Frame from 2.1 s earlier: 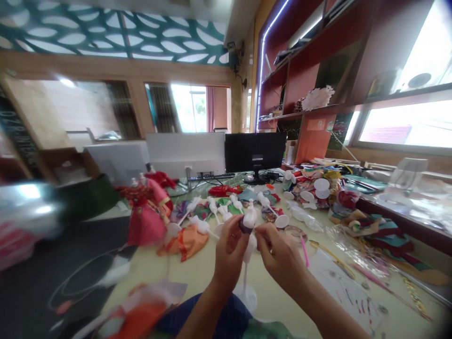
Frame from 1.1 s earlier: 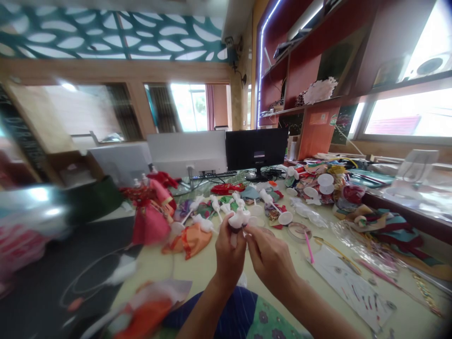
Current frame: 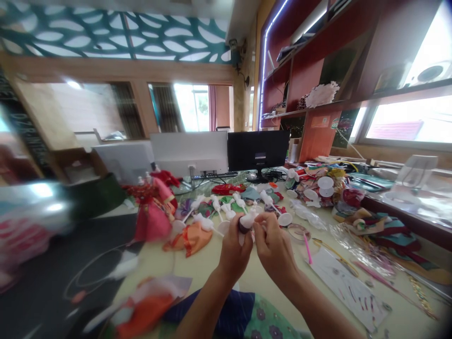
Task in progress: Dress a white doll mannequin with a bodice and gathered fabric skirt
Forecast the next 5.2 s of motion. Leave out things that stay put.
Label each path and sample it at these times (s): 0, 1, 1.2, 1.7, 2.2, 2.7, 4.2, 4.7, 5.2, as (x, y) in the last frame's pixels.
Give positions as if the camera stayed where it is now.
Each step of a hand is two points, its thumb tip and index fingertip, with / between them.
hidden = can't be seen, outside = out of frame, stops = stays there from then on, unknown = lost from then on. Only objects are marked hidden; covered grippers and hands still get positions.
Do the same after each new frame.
white doll mannequin on a stand with dark bodice: (244, 238) (242, 237) (240, 239) (239, 236) (233, 228) (239, 226) (241, 228) hidden hidden
left hand: (247, 231)/(242, 215) (244, 229)/(239, 215) (245, 230)/(239, 217) (241, 231)/(237, 215) (233, 223)/(230, 211) (242, 220)/(237, 206) (246, 225)/(241, 212) unknown
right hand: (258, 223)/(257, 221) (255, 229)/(251, 223) (254, 227)/(250, 222) (259, 229)/(256, 220) (279, 261)/(275, 264) (280, 264)/(275, 261) outside outside unknown

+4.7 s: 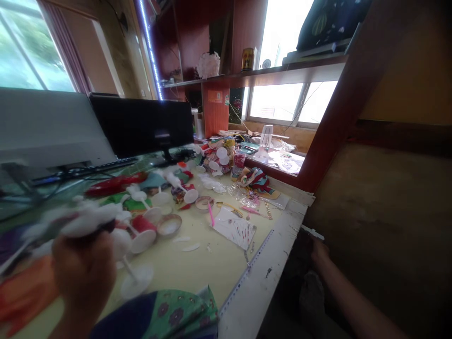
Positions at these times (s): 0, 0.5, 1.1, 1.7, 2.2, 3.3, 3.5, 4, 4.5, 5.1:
white doll mannequin on a stand with dark bodice: hidden hidden (109, 240) (103, 249) (106, 250) stops
small strip of white double-sided tape: (315, 234) (308, 224) (299, 211) (196, 252) (163, 276) (162, 281) (157, 283) (163, 278) (164, 272) (166, 263)

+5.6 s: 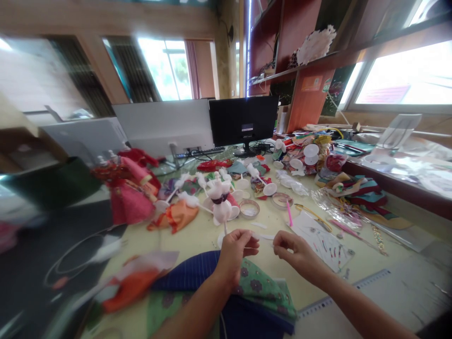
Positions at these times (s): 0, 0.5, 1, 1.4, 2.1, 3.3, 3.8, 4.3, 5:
small strip of white double-sided tape: (266, 237) (263, 237) (258, 240) (258, 240) (255, 239) (252, 253) (245, 242) (249, 255) (245, 247)
left hand: (254, 230)/(254, 235) (250, 228)/(251, 235) (254, 236)/(254, 241) (255, 235)/(254, 240) (252, 236)/(253, 241) (252, 253)/(254, 258) (246, 243)/(246, 239) (247, 255)/(250, 261) (244, 247)/(248, 251)
right hand: (275, 247)/(278, 253) (277, 236)/(277, 231) (260, 238)/(269, 230) (261, 238)/(270, 231) (269, 230)/(273, 221) (252, 202)/(254, 200) (265, 233)/(266, 239) (257, 253)/(256, 260) (252, 248)/(244, 250)

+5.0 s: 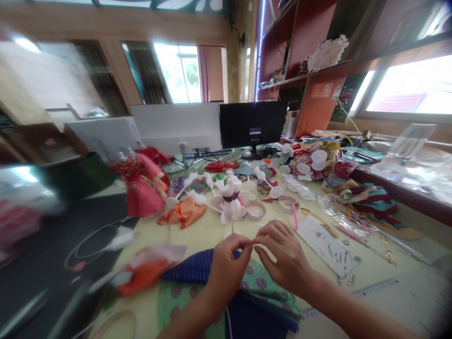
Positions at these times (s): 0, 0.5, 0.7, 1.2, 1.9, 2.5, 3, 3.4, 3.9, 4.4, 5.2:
small strip of white double-sided tape: (254, 243) (251, 242) (251, 241) (247, 236) (247, 236) (250, 239) (252, 212) (240, 199) (239, 199) hidden hidden
left hand: (252, 243)/(256, 248) (247, 242)/(254, 244) (245, 243)/(254, 244) (229, 231)/(226, 224) (247, 236)/(230, 215) (244, 242)/(235, 215) (234, 225)/(212, 200) (236, 204)/(210, 178) (237, 201)/(212, 176) (238, 196)/(213, 174) (238, 195)/(215, 172)
right hand: (260, 245)/(253, 246) (258, 242)/(253, 248) (255, 241)/(256, 248) (256, 237)/(253, 237) (257, 241)/(251, 238) (258, 237)/(256, 237) (261, 215)/(259, 219) (249, 197)/(246, 201) (245, 194)/(243, 199) (244, 191)/(242, 195) (244, 189)/(243, 183)

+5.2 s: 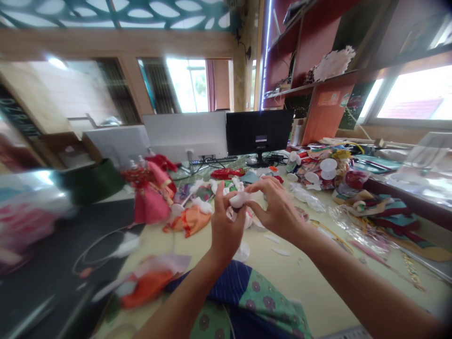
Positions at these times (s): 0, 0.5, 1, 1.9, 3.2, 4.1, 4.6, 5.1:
small strip of white double-sided tape: hidden hidden hidden (226, 227) hidden (245, 246) (244, 249) (243, 252)
left hand: (245, 206)/(222, 181) (245, 206)/(218, 181) (241, 207)/(218, 181) (213, 236)/(227, 224) (230, 242)/(246, 236) (233, 243)/(245, 235) (245, 256)/(248, 236) (248, 256)/(253, 242)
right hand: (251, 199)/(251, 194) (251, 198)/(248, 191) (252, 199)/(245, 186) (262, 235)/(251, 231) (258, 245)/(250, 252) (255, 246)/(251, 253) stops

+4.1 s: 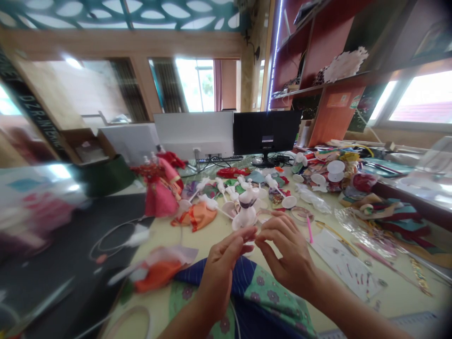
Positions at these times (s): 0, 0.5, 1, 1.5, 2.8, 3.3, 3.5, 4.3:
small strip of white double-sided tape: (254, 238) (252, 241) (252, 244) hidden hidden (256, 229) (256, 232) (253, 240)
left hand: (242, 235)/(253, 229) (253, 248)/(256, 230) (256, 248)/(261, 235) (253, 242)/(261, 240) (229, 226)/(262, 222) (249, 236)/(258, 226) (253, 240)/(259, 229) (246, 247)/(250, 236)
right hand: (263, 239)/(260, 245) (261, 238)/(261, 244) (262, 238)/(260, 244) (259, 236)/(265, 235) (262, 236)/(253, 235) (260, 230)/(260, 237) (259, 230)/(259, 237) (263, 233)/(265, 241)

